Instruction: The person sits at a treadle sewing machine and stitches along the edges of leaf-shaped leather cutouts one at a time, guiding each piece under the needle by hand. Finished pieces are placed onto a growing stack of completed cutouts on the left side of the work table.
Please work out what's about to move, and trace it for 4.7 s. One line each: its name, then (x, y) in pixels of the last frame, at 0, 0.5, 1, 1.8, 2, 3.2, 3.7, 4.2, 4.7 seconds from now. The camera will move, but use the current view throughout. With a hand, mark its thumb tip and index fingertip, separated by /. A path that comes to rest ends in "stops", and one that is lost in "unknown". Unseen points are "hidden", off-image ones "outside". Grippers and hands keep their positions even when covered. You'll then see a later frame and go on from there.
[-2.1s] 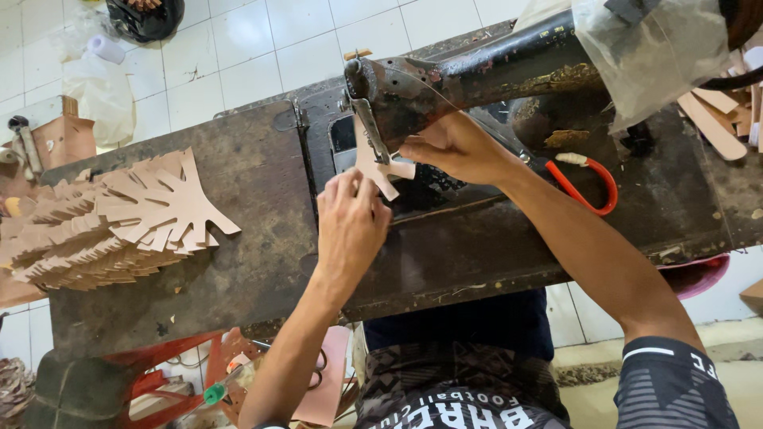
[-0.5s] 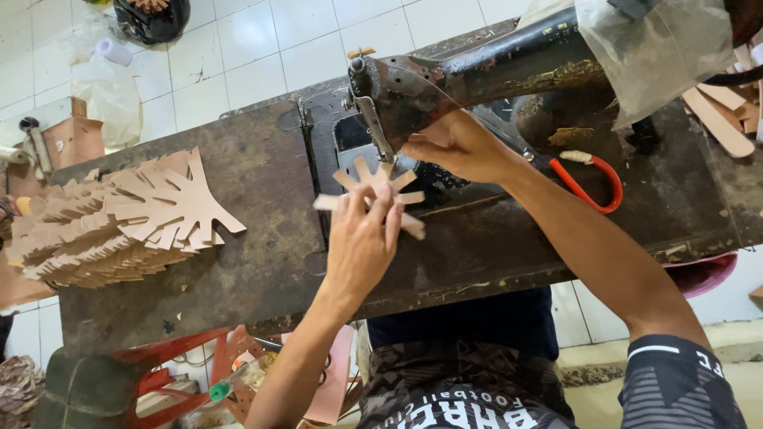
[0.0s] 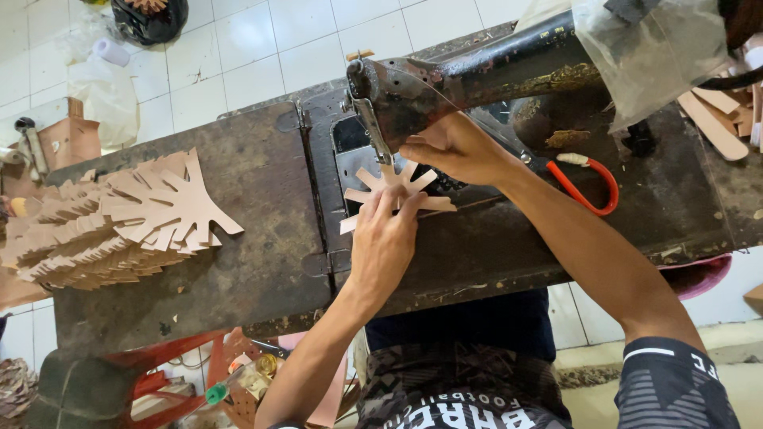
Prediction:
tan leaf-shaped leather cutout: (391, 197) (386, 186) (370, 166) (371, 157) (365, 157) (392, 192) stops
left hand: (412, 218)/(420, 192) (428, 210)/(416, 189) (391, 206)/(382, 196) (372, 183)/(368, 154) (388, 185)/(371, 178) (410, 211)/(399, 189) (413, 208)/(401, 186) (415, 205)/(400, 183) (412, 217)/(419, 190)
right hand: (403, 153)/(389, 137) (402, 156)/(387, 137) (402, 157)/(388, 136) (406, 150)/(395, 136) (412, 130)/(407, 100) unknown

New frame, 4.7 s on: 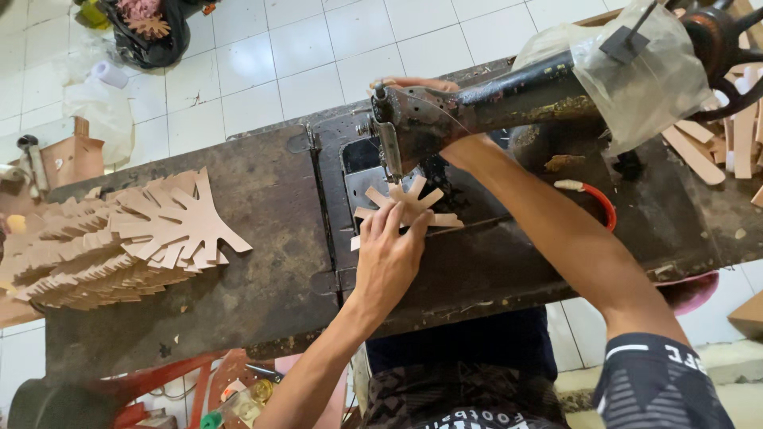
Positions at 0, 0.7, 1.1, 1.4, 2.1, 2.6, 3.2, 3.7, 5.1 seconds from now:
tan leaf-shaped leather cutout: (402, 209) (401, 206) (394, 202) (389, 198) (376, 181) (388, 182) (391, 175) (375, 166) (391, 193)
left hand: (418, 236)/(426, 210) (442, 236)/(426, 208) (442, 235)/(420, 207) (438, 233)/(415, 209) (403, 232)/(394, 214) (368, 211)/(372, 178) (393, 196)/(387, 172) (387, 194)/(378, 176) (387, 227)/(393, 201)
right hand: (404, 115)/(398, 105) (436, 165)/(426, 164) (431, 166)/(429, 173) (430, 164)/(424, 172) (427, 163)/(418, 168) (428, 163)/(424, 172) (427, 160)/(414, 159) (425, 164)/(419, 170) (423, 160)/(408, 154)

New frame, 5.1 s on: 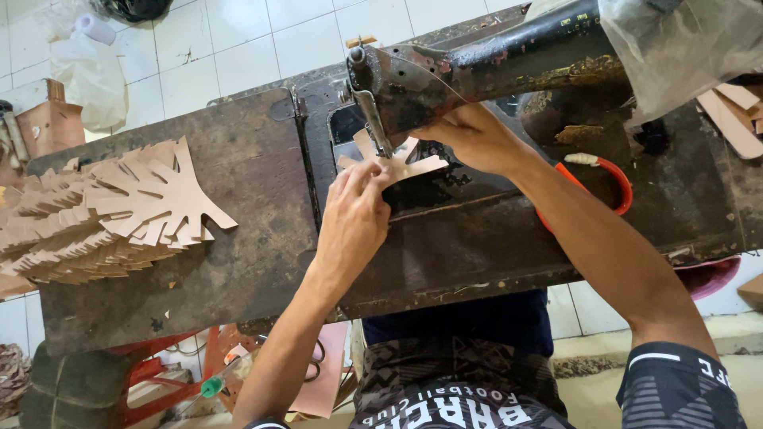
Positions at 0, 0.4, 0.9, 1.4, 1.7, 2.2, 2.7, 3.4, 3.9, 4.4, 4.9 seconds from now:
tan leaf-shaped leather cutout: (384, 166) (369, 145) (382, 138) (372, 136) (346, 171) (383, 189) (381, 174) (370, 143) (381, 136) (377, 129) (355, 87)
left hand: (380, 202)/(386, 174) (348, 148)/(344, 142) (388, 168)/(387, 136) (382, 164)/(379, 141) (399, 209)/(366, 167) (407, 217)/(397, 187) (397, 209)/(394, 175) (352, 158)/(350, 149) (385, 173)/(374, 135) (384, 166)/(379, 140) (312, 164)/(284, 135)
right hand: (419, 128)/(403, 121) (420, 129)/(419, 141) (420, 128)/(406, 129) (416, 128)/(402, 124) (417, 130)/(402, 123) (417, 127)/(401, 122) (415, 131)/(406, 134) (416, 127)/(406, 136) (413, 129)/(406, 132) (718, 29)/(732, 3) (617, 111)/(627, 77)

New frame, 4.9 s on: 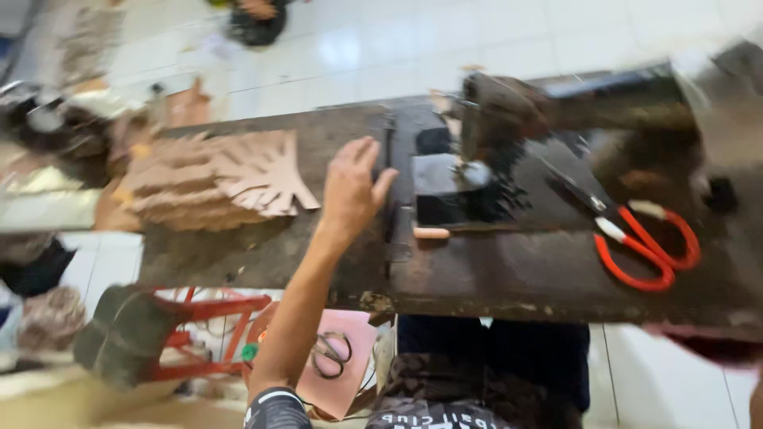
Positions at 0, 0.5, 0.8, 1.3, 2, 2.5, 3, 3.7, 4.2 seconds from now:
tan leaf-shaped leather cutout: (446, 113) (446, 113) (446, 113) (446, 113) (473, 139) (490, 155) (508, 144) (503, 142) (496, 66)
tan leaf-shaped leather cutout: (269, 176) (261, 187) (323, 203) (462, 234) (471, 218) (469, 214) (470, 205) stops
red-handled scissors: (615, 222) (615, 222) (615, 222) (615, 222) (615, 222) (615, 222) (627, 224) (537, 200) (580, 208)
left hand: (389, 171)/(372, 143) (295, 144)/(290, 136) (303, 165)/(295, 160) (456, 228)/(452, 209) (462, 219)/(458, 188) (459, 214)/(458, 183) (452, 203)/(446, 171) (446, 138)/(442, 145) (433, 111)/(437, 107)
right hand: (684, 165)/(697, 137) (556, 224)/(567, 190) (545, 230)/(556, 195) (487, 240)/(476, 209) (489, 141)/(500, 75) (504, 168)/(510, 159) (622, 246)/(638, 205) (515, 218)/(546, 194) (563, 226)/(589, 205)

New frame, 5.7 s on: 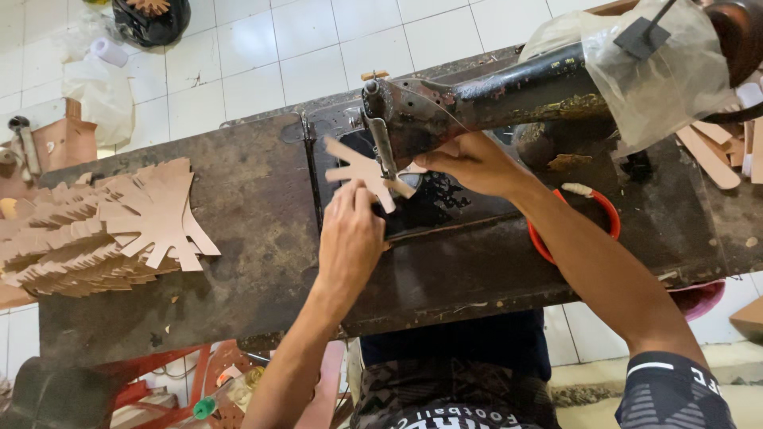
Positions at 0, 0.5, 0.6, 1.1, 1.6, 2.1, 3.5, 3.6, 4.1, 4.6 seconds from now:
tan leaf-shaped leather cutout: (371, 174) (378, 159) (377, 158) (352, 182) (400, 212) (402, 206) (377, 162) (377, 161) (357, 155) (393, 215)
left hand: (371, 214)/(369, 194) (391, 189)/(381, 164) (389, 188)/(382, 164) (392, 206)/(371, 177) (417, 234)/(402, 209) (416, 236)/(424, 209) (392, 192)/(383, 162) (391, 191)/(384, 163) (383, 189)/(373, 169) (423, 240)/(401, 214)
right hand: (420, 162)/(415, 161) (417, 163)/(410, 158) (417, 163)/(404, 152) (414, 165)/(426, 175) (415, 165)/(402, 154) (416, 168)/(400, 145) (411, 167)/(396, 148) stops

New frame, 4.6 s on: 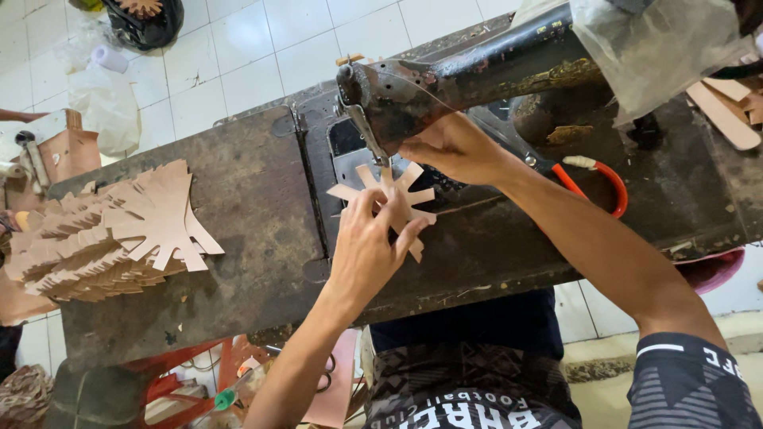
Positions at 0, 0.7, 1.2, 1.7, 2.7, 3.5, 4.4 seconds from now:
tan leaf-shaped leather cutout: (389, 203) (390, 192) (376, 173) (369, 166) (352, 163) (393, 195) (369, 162)
left hand: (422, 226)/(398, 201) (419, 218)/(416, 196) (415, 210)/(396, 201) (368, 193)/(360, 158) (387, 194)/(365, 173) (408, 224)/(418, 194) (376, 197)/(367, 179)
right hand: (401, 153)/(385, 135) (401, 154)/(386, 134) (399, 154)/(385, 139) (400, 152)/(384, 128) (397, 154)/(381, 132) (404, 154)/(397, 148) (401, 153)/(385, 134)

